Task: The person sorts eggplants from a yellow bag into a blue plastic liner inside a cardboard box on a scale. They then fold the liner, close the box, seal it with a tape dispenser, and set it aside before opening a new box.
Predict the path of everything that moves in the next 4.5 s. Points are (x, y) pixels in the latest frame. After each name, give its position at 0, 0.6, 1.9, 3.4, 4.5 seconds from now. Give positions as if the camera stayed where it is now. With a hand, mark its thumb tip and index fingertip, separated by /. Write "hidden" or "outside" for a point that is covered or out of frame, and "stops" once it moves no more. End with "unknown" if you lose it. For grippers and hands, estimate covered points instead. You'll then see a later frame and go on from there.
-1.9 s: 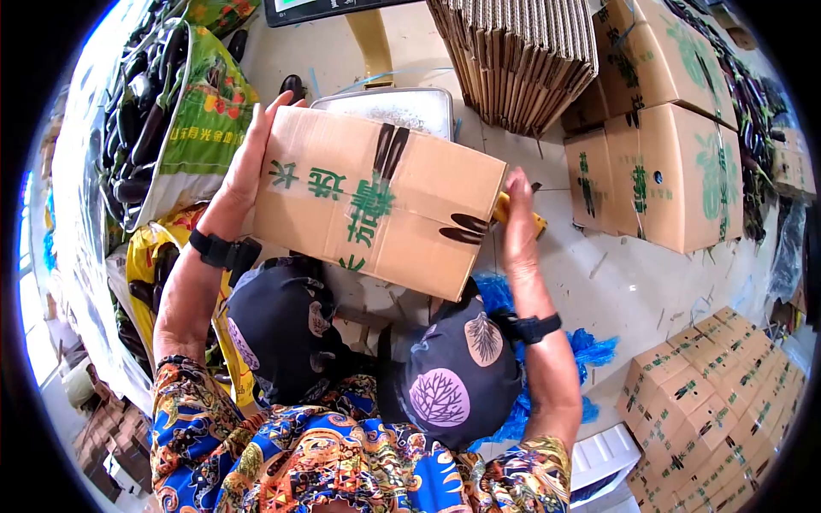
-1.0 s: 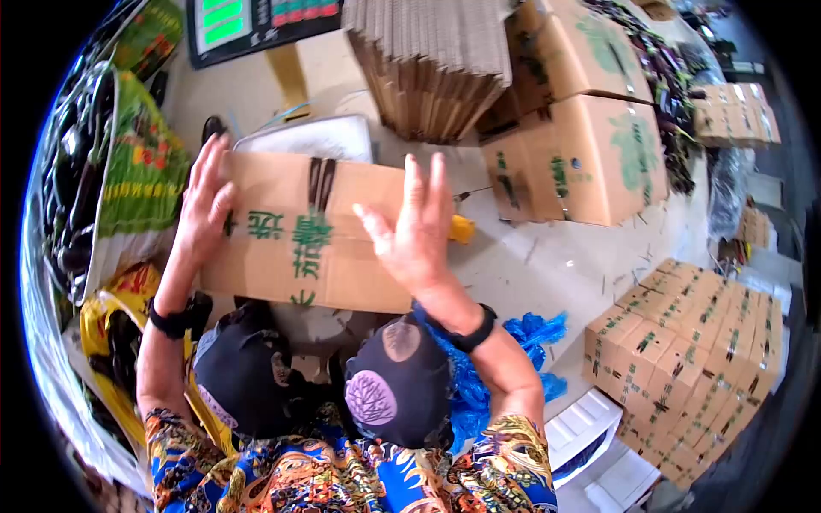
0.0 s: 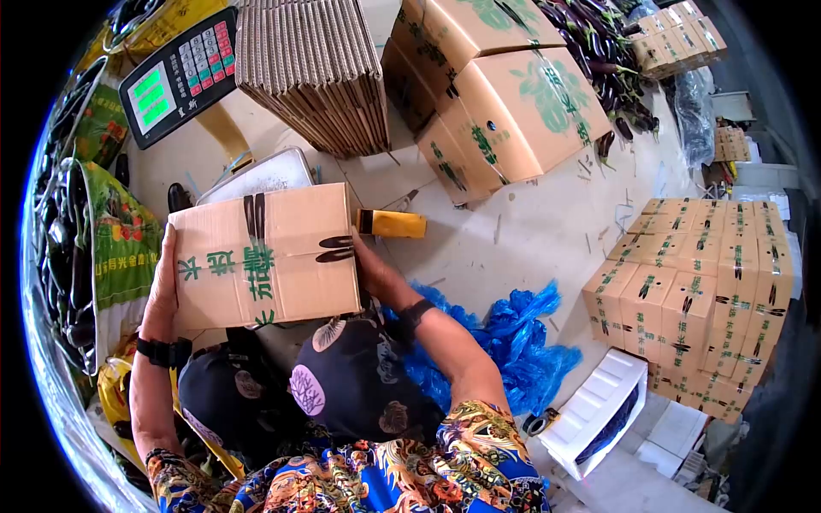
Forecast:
sealed cardboard box with green printed tape: (266, 256) (494, 258) (544, 233) (555, 196) (555, 196)
left hand: (173, 226)/(199, 224) (440, 208)/(443, 214) (391, 266)/(396, 260) (238, 250)/(242, 225) (204, 306)/(206, 290)
right hand: (351, 228)/(325, 238) (564, 278)/(552, 269) (520, 287)/(565, 273) (366, 84)/(386, 48) (418, 56)/(433, 59)

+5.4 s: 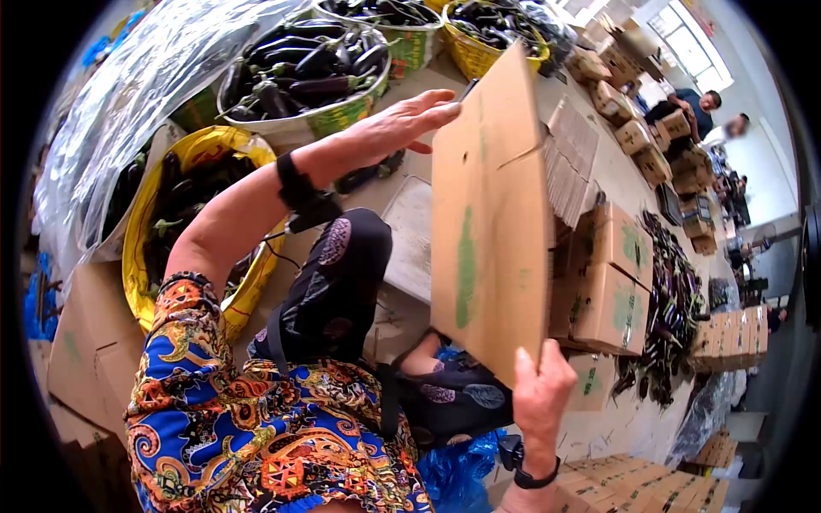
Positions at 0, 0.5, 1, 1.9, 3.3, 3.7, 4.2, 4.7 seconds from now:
empty folding cardboard box marked 5+: (490, 224) (444, 229) (465, 231) (471, 225) (454, 233) (451, 234) (445, 230) (455, 235)
left hand: (454, 109)/(454, 98) (468, 127)/(447, 112) (422, 152)/(444, 136) (412, 160)/(432, 167) (429, 150)/(434, 149) (448, 168)/(455, 161) (446, 154)/(449, 157) (448, 155)/(448, 158)
right hand: (528, 355)/(537, 353) (477, 299)/(483, 279) (547, 270)/(546, 278) (442, 256)/(445, 220) (452, 278)/(494, 229) (459, 253)/(488, 220) (502, 237)/(529, 223) (540, 271)/(544, 268)

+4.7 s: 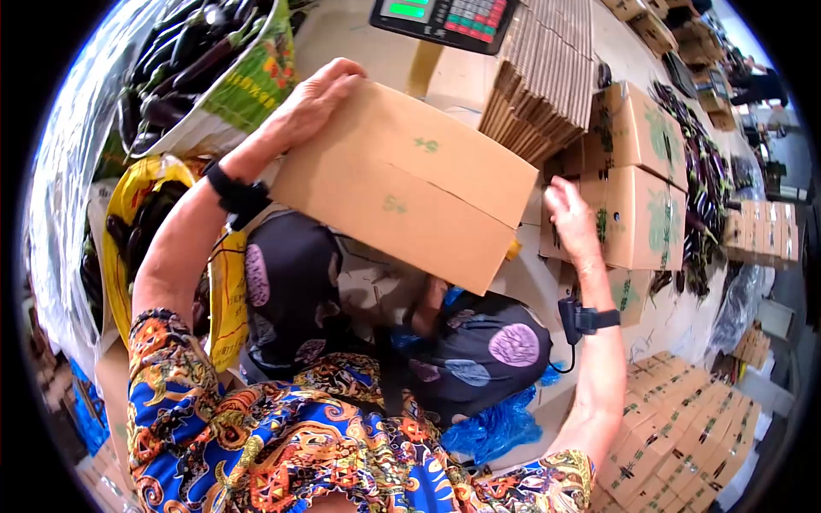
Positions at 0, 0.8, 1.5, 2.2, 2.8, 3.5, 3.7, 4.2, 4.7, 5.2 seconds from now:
empty folding cardboard box marked 5+: (405, 182) (414, 184) (388, 186) (307, 174) (307, 174) (392, 181) (399, 185) (404, 187) (366, 200) (388, 191)
yellow tape dispenser: (512, 249) (559, 248) (425, 141) (425, 135) (403, 146) (383, 145) (384, 146) (392, 143) (365, 135) (535, 270)
left hand: (357, 79)/(364, 80) (365, 80)/(370, 80) (365, 89)/(371, 79) (345, 85)/(373, 124) (255, 91)/(260, 104) (329, 145)/(329, 154) (337, 153)/(331, 164) (348, 122)/(363, 130) (376, 91)/(366, 67) (350, 94)/(356, 71)
right hand: (542, 193)/(548, 183) (553, 257)/(563, 245) (433, 191)/(475, 131) (435, 194)/(475, 131) (428, 209)/(462, 133) (418, 202)/(442, 132) (421, 203)/(443, 133) (429, 197)/(449, 132) (400, 186)/(427, 127) (531, 296)/(564, 257)

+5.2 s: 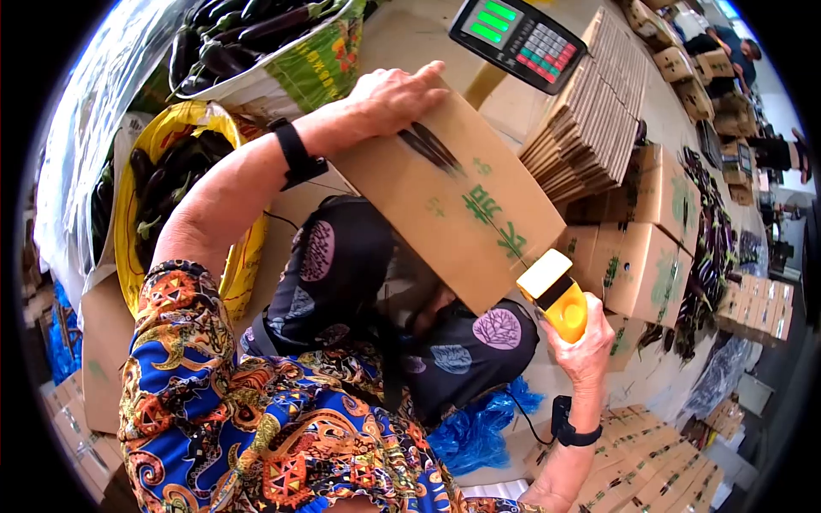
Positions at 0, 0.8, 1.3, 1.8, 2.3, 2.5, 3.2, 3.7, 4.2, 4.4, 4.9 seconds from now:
empty folding cardboard box marked 5+: (449, 199) (465, 203) (467, 202) (488, 203) (489, 197) (491, 196) (489, 176) (479, 204) (457, 204) stops
yellow tape dispenser: (555, 296) (520, 301) (522, 286) (515, 294) (528, 301) stops
right hand: (545, 319)/(580, 291) (504, 313)/(529, 303) (517, 301)/(534, 287) (509, 292)/(519, 295) (574, 213)/(562, 187) (536, 207)/(518, 188) (588, 224)/(579, 206) (410, 267)/(404, 262) (507, 202)/(511, 213) (532, 233)/(514, 231) (483, 216)/(469, 212)

